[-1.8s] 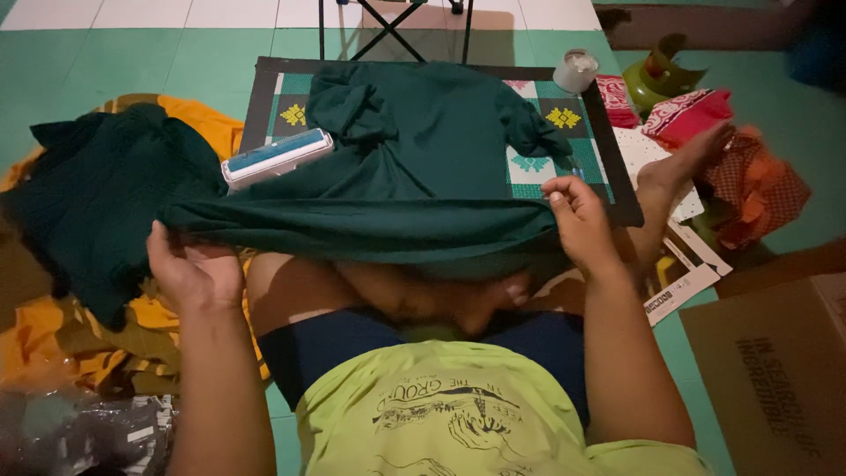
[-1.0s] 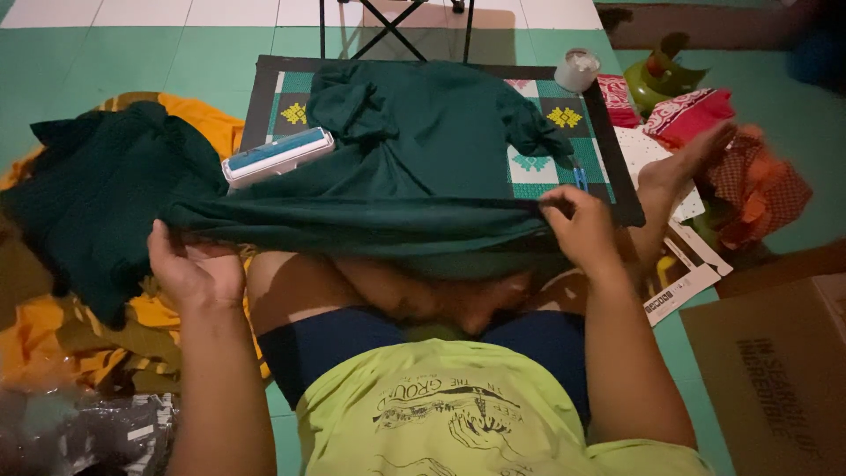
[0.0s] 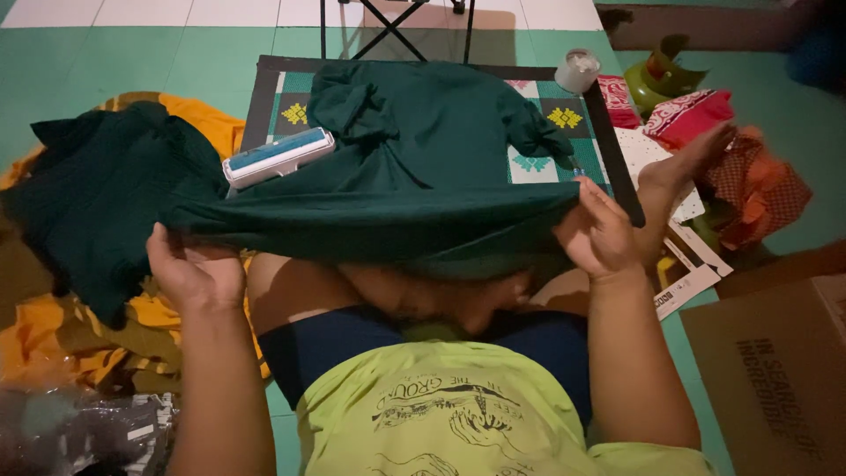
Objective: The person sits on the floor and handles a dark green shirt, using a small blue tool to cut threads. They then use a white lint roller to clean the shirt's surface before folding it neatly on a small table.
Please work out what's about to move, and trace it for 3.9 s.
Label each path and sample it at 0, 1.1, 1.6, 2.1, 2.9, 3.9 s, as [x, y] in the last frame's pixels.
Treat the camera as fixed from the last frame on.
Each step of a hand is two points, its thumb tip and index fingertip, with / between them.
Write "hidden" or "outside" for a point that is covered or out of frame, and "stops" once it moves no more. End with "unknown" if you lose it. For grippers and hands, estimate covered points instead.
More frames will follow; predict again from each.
left hand: [158, 226]/[168, 199] [153, 233]/[163, 215] [146, 225]/[160, 198] [145, 228]/[158, 209] [334, 233]/[293, 202] [463, 225]/[469, 214]
right hand: [580, 184]/[568, 180] [567, 207]/[573, 202] [559, 211]/[549, 200] [579, 189]/[578, 166] [538, 200]/[540, 162] [483, 219]/[482, 194]

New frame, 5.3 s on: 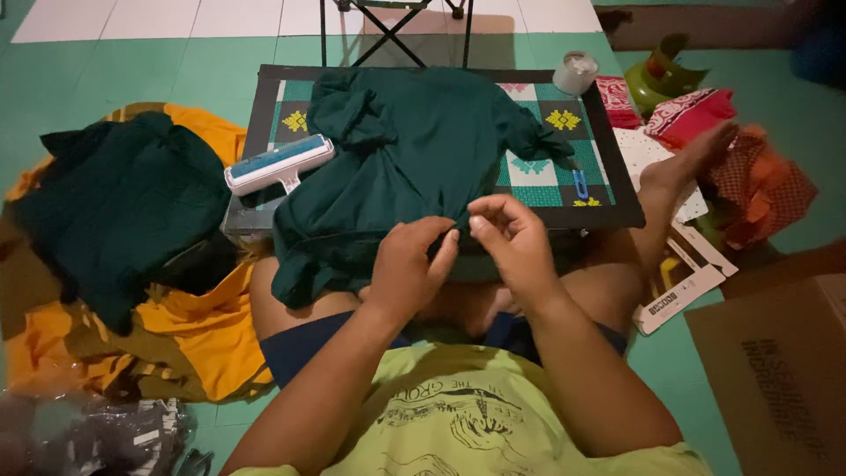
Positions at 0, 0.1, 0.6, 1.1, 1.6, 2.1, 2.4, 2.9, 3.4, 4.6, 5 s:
small blue thread snips: [579, 182] [579, 182] [579, 182] [579, 184] [584, 190] [540, 216] [506, 226] [499, 237] [480, 236] stops
right hand: [473, 220]/[469, 208] [464, 227]/[461, 216] [505, 200]/[500, 203] [571, 193]/[591, 187] [587, 199]/[599, 196] [550, 232]/[537, 220] [519, 238]/[503, 227] [514, 239]/[485, 235] [490, 246]/[482, 228] [482, 242]/[475, 229] [483, 240]/[476, 231]

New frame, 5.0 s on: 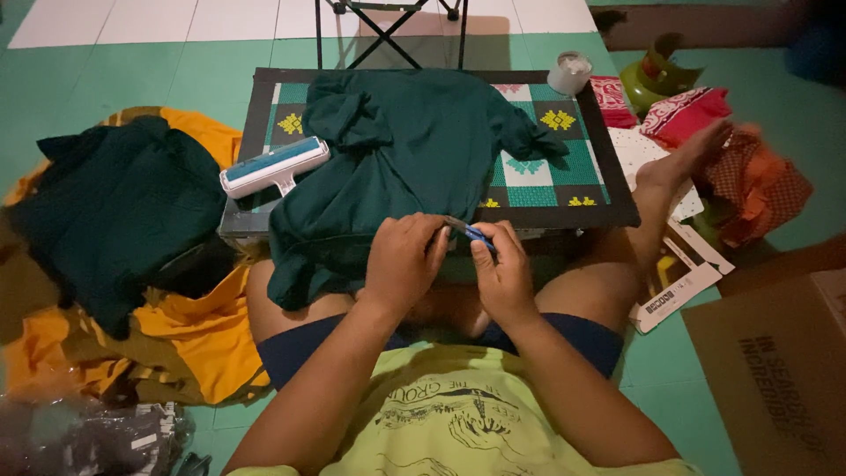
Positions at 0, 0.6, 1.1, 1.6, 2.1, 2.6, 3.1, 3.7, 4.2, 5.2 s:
small blue thread snips: [472, 233] [496, 222] [543, 183] stops
left hand: [446, 232]/[447, 227] [445, 231]/[445, 227] [438, 225]/[440, 220] [428, 207]/[426, 201] [415, 201]/[419, 192] [387, 226]/[385, 211] [391, 295]/[382, 282] [324, 253]/[333, 257] [253, 246]/[262, 253] [242, 261]/[249, 235]
right hand: [478, 239]/[471, 230] [495, 225]/[490, 216] [545, 192]/[550, 182] [429, 252]/[436, 243] [426, 250]/[433, 243] [461, 239]/[457, 244] [493, 236]/[483, 229] [531, 223]/[526, 216] [558, 212]/[552, 206] [593, 202]/[581, 199]

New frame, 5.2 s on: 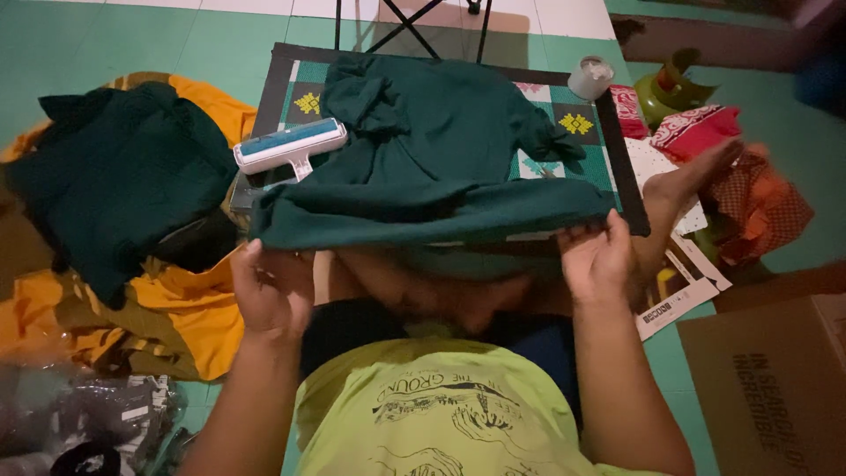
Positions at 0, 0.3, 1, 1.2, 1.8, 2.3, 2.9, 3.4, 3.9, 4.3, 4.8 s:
left hand: [258, 238]/[267, 211] [283, 250]/[286, 209] [324, 241]/[334, 256] [352, 253]/[353, 276] [393, 262]/[387, 283] [387, 250]/[378, 280] [391, 252]/[381, 281] [398, 255]/[394, 274] [413, 251]/[415, 239] [405, 243]/[412, 235] [405, 241]/[415, 234]
right hand: [611, 208]/[598, 204] [610, 207]/[593, 196] [526, 220]/[541, 222] [491, 231]/[484, 223] [407, 245]/[402, 241] [436, 220]/[430, 224] [420, 233]/[413, 214] [423, 231]/[417, 237] [429, 226]/[424, 233] [457, 213]/[450, 218] [568, 200]/[581, 184]

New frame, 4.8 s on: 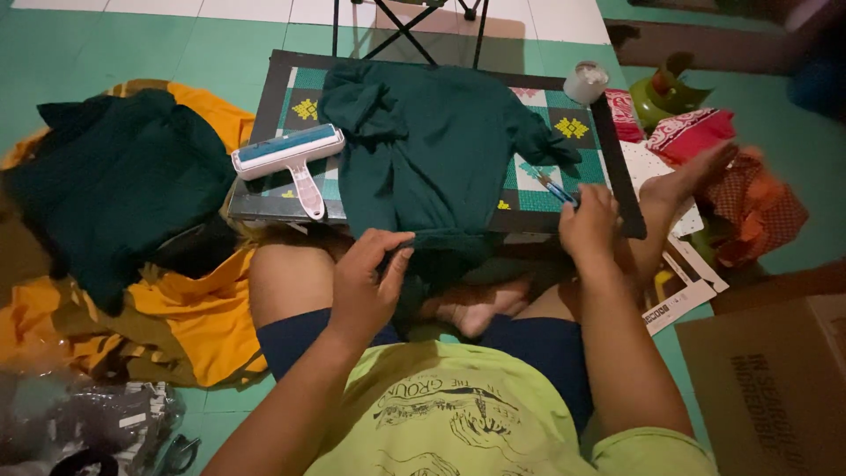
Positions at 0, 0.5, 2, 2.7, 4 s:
small blue thread snips: [558, 190] [548, 192] [444, 260] [440, 261] hidden
right hand: [567, 203]/[579, 187] [551, 199]/[556, 197] [452, 264]/[429, 270] [448, 266]/[425, 272] [481, 227]/[469, 225]

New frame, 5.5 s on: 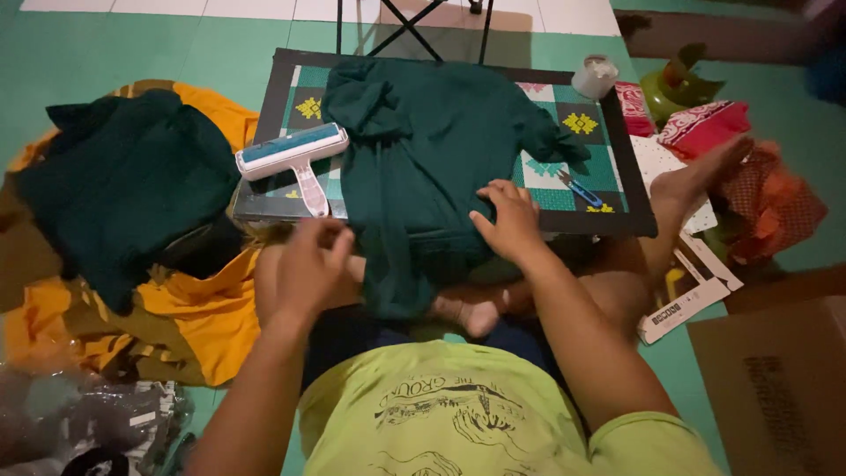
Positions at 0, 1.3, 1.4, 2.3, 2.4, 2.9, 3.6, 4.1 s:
dark green shirt: [428, 172] [425, 167] [437, 167] [411, 165] [415, 170] [417, 189] [421, 175] [424, 160]
white and blue lint roller: [292, 153] [556, 119] [594, 108] [521, 66] [509, 71] [501, 90] [649, 33] [539, 24]
left hand: [350, 234]/[341, 227] [474, 193]/[456, 189] [440, 165]/[426, 148] [303, 112]/[293, 97] [348, 107]/[334, 90] [334, 150]/[321, 144] [247, 75]/[249, 70] [344, 94]/[331, 77]
right hand: [473, 216]/[479, 196] [516, 154]/[510, 157] [561, 135]/[554, 141] [518, 99]/[532, 89] [512, 105]/[522, 93] [522, 134]/[525, 123] [651, 100]/[652, 93] [562, 74]/[568, 57]

